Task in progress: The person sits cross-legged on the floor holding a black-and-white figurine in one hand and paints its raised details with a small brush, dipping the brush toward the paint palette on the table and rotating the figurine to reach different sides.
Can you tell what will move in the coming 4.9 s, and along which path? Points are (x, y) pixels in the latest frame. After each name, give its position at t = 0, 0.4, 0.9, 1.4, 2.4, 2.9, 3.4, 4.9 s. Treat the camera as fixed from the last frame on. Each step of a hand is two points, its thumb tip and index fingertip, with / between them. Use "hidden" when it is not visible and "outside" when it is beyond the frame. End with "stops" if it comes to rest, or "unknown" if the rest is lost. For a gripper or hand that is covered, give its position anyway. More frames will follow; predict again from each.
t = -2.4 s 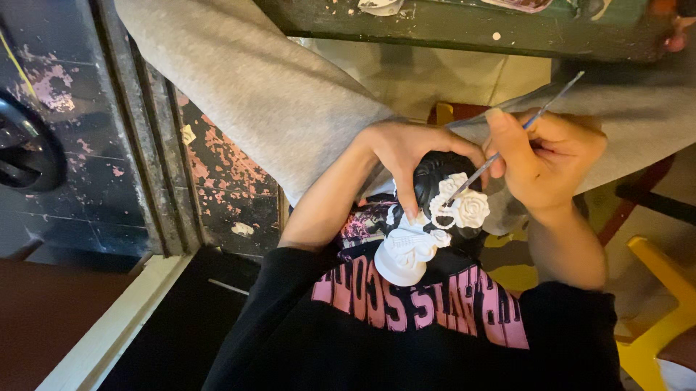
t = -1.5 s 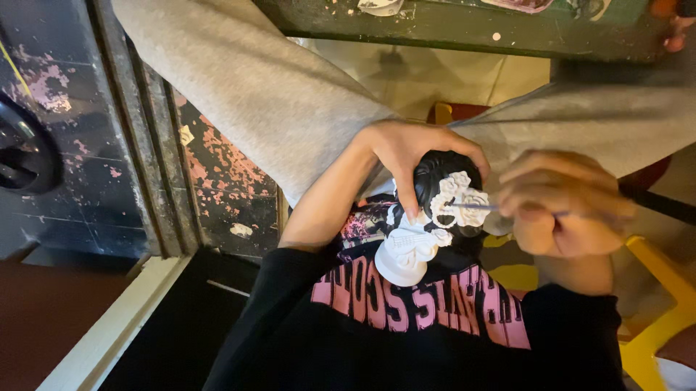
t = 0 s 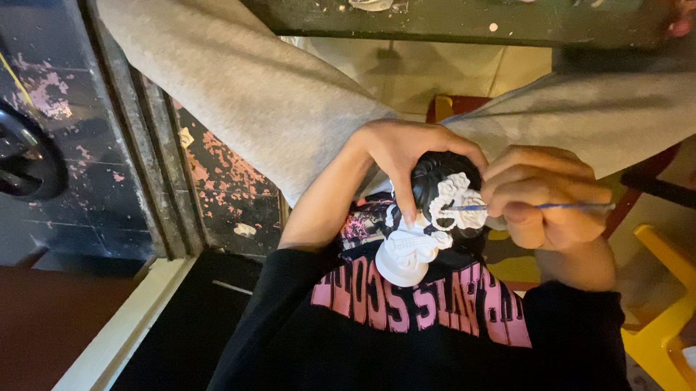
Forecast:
thin blue paintbrush: (529, 207) (526, 228) (531, 246) (530, 254) (535, 263) (526, 273) (522, 270) (519, 254)
left hand: (408, 226)/(484, 180) (408, 242)/(486, 191) (403, 244)/(482, 192) (403, 244)/(483, 196) (399, 236)/(479, 189) (398, 235)/(478, 187) (403, 233)/(481, 183) (403, 227)/(479, 178)
right hand: (503, 207)/(497, 202) (503, 234)/(492, 220) (510, 271)/(497, 234) (504, 277)/(495, 237) (509, 298)/(504, 242) (497, 303)/(497, 250) (483, 286)/(493, 242) (480, 278)/(494, 233)

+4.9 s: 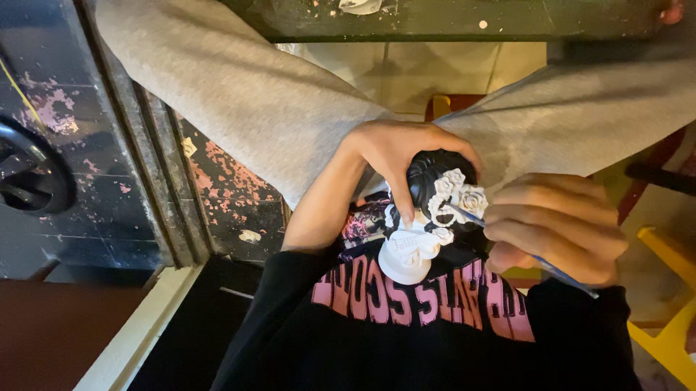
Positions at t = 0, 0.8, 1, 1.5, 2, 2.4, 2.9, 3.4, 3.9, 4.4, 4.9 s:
black-and-white bust figurine: (430, 214) (421, 218) (415, 215) (415, 205) (415, 208) (416, 207) (421, 208) (438, 232) (442, 239) stops
thin blue paintbrush: (520, 249) (541, 229) (550, 171) (574, 13) (542, 8) (632, 20) (610, 150) (573, 243) (573, 271) (571, 268) (556, 261)
left hand: (405, 226)/(479, 174) (397, 227)/(464, 180) (391, 221)/(451, 178) (391, 208)/(449, 172) (391, 211)/(449, 174) (391, 211)/(451, 172) (391, 221)/(458, 179) (416, 255)/(491, 200) (418, 264)/(495, 212) stops
right hand: (482, 274)/(493, 228) (548, 242)/(536, 212) outside/(653, 95) outside/(554, 2) outside outside/(626, 41) outside/(629, 140) (568, 247)/(555, 240) (583, 309)/(551, 264) (554, 306)/(530, 262) (549, 298)/(513, 258)

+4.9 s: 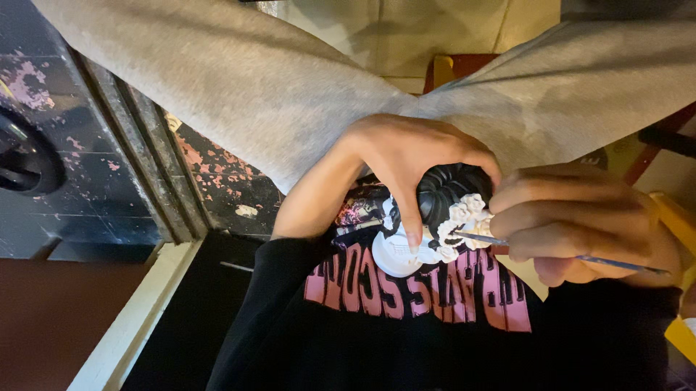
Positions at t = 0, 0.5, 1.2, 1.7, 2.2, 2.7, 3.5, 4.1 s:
black-and-white bust figurine: (435, 220) (434, 220) (434, 214) (434, 214) (433, 214) (434, 213) (429, 204) (425, 207)
thin blue paintbrush: (560, 253) (563, 251) (564, 254) (565, 251) (566, 257) (567, 258) (576, 284) (528, 283)
left hand: (409, 248)/(495, 194) (407, 249)/(493, 195) (405, 240)/(494, 186) (406, 240)/(493, 184) (408, 239)/(494, 183) (408, 238)/(494, 183) (408, 227)/(475, 161) (407, 234)/(463, 154)
right hand: (549, 293)/(513, 249) (549, 292)/(514, 249) (549, 297)/(518, 244) (549, 286)/(523, 238) (551, 296)/(523, 242) (541, 295)/(512, 240) (568, 310)/(556, 267) (521, 309)/(531, 256)

